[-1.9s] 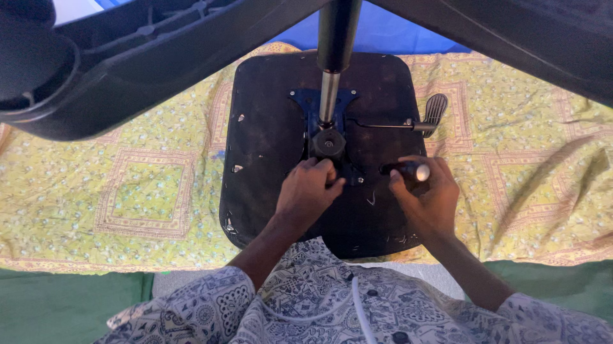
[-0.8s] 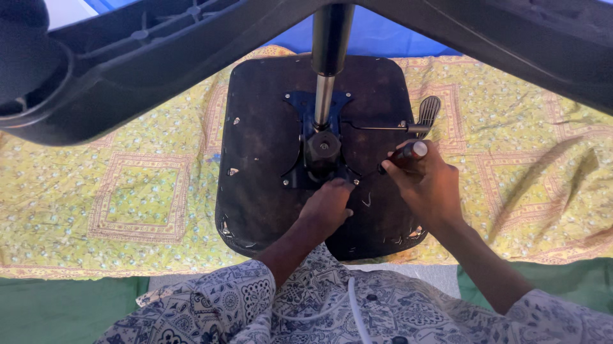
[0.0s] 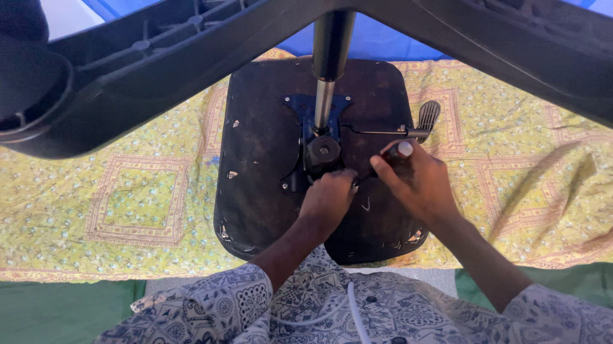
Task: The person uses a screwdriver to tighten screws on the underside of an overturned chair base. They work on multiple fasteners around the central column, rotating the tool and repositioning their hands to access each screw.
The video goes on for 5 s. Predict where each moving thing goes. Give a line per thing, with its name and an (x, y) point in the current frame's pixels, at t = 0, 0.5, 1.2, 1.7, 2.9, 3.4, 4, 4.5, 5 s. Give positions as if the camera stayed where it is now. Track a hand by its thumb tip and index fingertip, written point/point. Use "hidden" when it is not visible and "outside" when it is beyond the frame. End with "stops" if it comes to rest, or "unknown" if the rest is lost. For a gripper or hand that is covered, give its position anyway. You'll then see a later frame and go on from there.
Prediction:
dark-handled screwdriver with silver cap: (391, 160) (378, 154) (378, 158) (371, 151) (378, 149) (377, 151) (382, 154) (382, 151) (380, 150)
left hand: (354, 188)/(352, 175) (358, 172)/(373, 150) (362, 172)/(373, 155) (368, 171)/(368, 166) (371, 172)/(372, 158) (372, 173)/(373, 156) (375, 174)/(376, 158) (373, 170)/(372, 157) (375, 167)/(375, 152)
right hand: (378, 164)/(390, 158) (368, 161)/(385, 148) (380, 165)/(376, 151) (362, 157)/(376, 136) (368, 158)/(374, 139) (375, 159)/(380, 139) (377, 161)/(382, 143) (382, 159)/(381, 136) (382, 162)/(377, 137)

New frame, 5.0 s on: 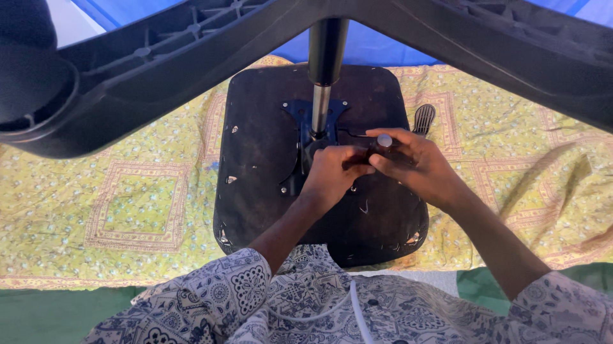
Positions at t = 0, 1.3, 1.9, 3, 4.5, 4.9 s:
left hand: (370, 169)/(370, 154) (369, 175)/(365, 159) (372, 173)/(367, 160) (374, 173)/(361, 158) (368, 172)/(359, 162) (373, 174)/(370, 157)
right hand: (376, 163)/(371, 139) (371, 165)/(375, 148) (376, 163)/(379, 140) (371, 158)/(380, 142) (378, 161)/(376, 137) (374, 163)/(381, 148)

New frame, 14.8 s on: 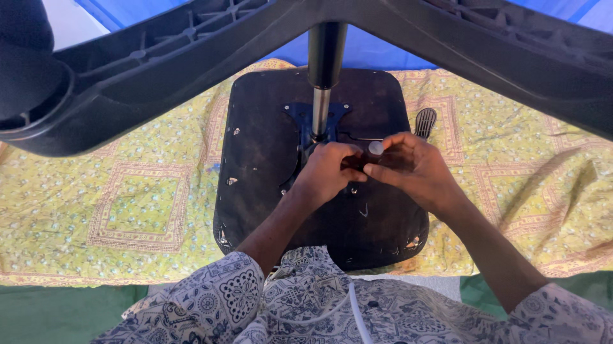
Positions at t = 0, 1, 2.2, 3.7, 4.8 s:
right hand: (373, 171)/(379, 152) (380, 162)/(379, 148) (375, 160)/(377, 144) (374, 164)/(376, 151) (382, 158)/(378, 141)

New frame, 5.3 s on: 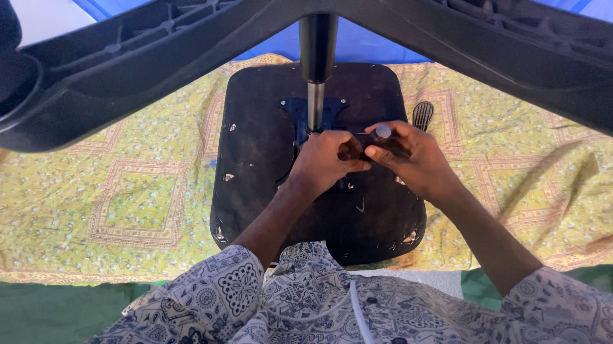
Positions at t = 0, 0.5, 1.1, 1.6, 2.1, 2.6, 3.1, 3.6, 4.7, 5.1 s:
left hand: (363, 171)/(354, 159) (368, 169)/(360, 154) (359, 166)/(364, 151) (363, 170)/(365, 149) (369, 168)/(356, 152) (359, 168)/(361, 153) (369, 170)/(357, 150) (373, 166)/(359, 151) (366, 170)/(362, 148) (371, 168)/(357, 151)

